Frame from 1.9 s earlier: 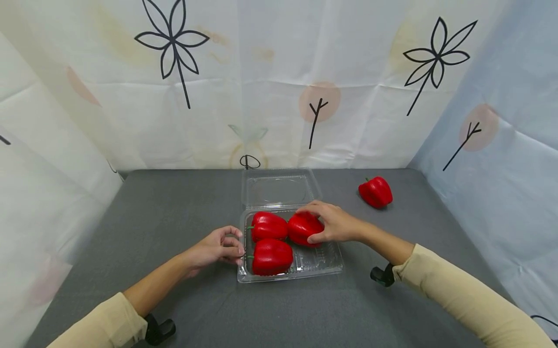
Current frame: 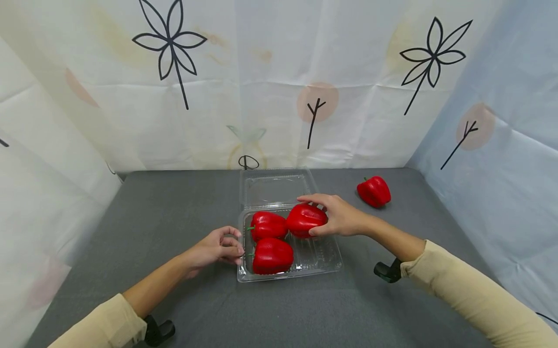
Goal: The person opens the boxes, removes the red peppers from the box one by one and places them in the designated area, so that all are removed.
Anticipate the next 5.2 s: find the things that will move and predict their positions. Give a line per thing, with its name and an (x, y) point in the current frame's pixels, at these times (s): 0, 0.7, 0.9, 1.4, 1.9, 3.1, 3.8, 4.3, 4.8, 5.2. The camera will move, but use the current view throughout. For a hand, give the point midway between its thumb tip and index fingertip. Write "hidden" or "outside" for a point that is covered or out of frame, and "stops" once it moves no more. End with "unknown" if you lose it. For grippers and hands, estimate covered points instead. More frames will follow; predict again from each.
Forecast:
red bell pepper: (307, 220) (324, 203) (330, 198) (337, 194) (342, 191) (345, 197) stops
right hand: (303, 217) (323, 201) (330, 196) (338, 191) (343, 187) (350, 196) (346, 190) (318, 193) (292, 222) (279, 242)

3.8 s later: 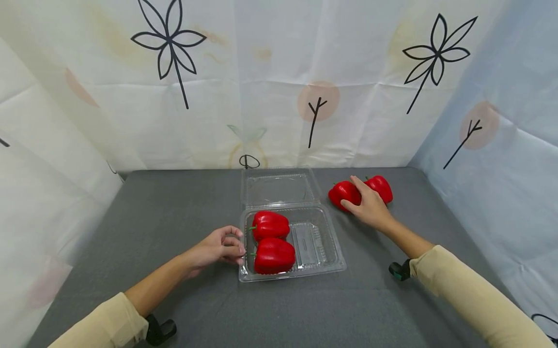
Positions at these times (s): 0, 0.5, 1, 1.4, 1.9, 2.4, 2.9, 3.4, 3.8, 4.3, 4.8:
right hand: (347, 190) (319, 193) (292, 222) (279, 243) (274, 250) (271, 251) (267, 252) (267, 254) (268, 254) stops

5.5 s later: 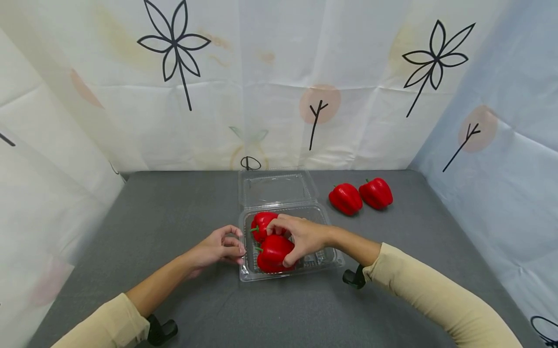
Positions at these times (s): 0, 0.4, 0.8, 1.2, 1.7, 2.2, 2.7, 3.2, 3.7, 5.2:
red bell pepper: (276, 254) (277, 253) (282, 251) (288, 250) (297, 248) (315, 245) (339, 232) (366, 221) (389, 215) (400, 221)
right hand: (275, 250) (275, 248) (278, 245) (283, 243) (294, 240) (312, 235) (339, 223) (368, 214) (393, 208) (405, 217)

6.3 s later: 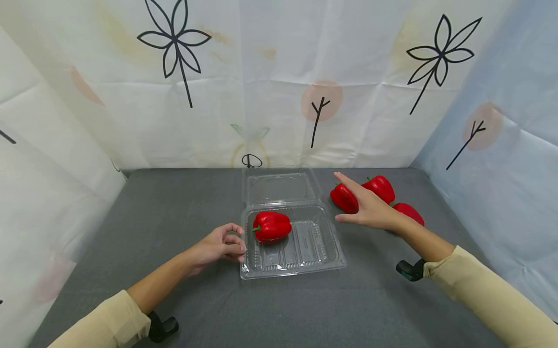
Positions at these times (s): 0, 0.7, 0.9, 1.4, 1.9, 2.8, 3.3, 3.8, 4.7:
red bell pepper: (272, 226) (272, 226) (272, 226) (272, 226) (270, 227) (270, 231) (275, 241) (288, 245) (327, 234)
right hand: (334, 197) (298, 218) (292, 221) (280, 229) (272, 229) (268, 231) (273, 240) (286, 246) (327, 232)

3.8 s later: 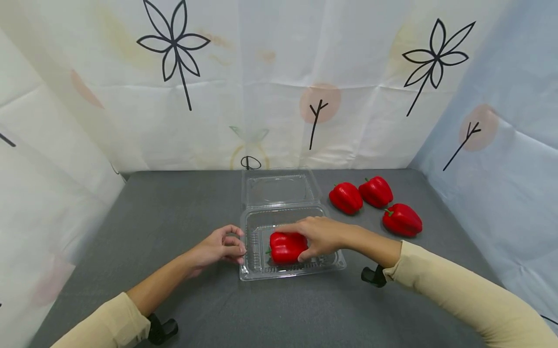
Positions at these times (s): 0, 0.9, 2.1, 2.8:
red bell pepper: (288, 246) (326, 235) (363, 226) (360, 230)
right hand: (286, 247) (327, 233) (366, 226) (363, 231)

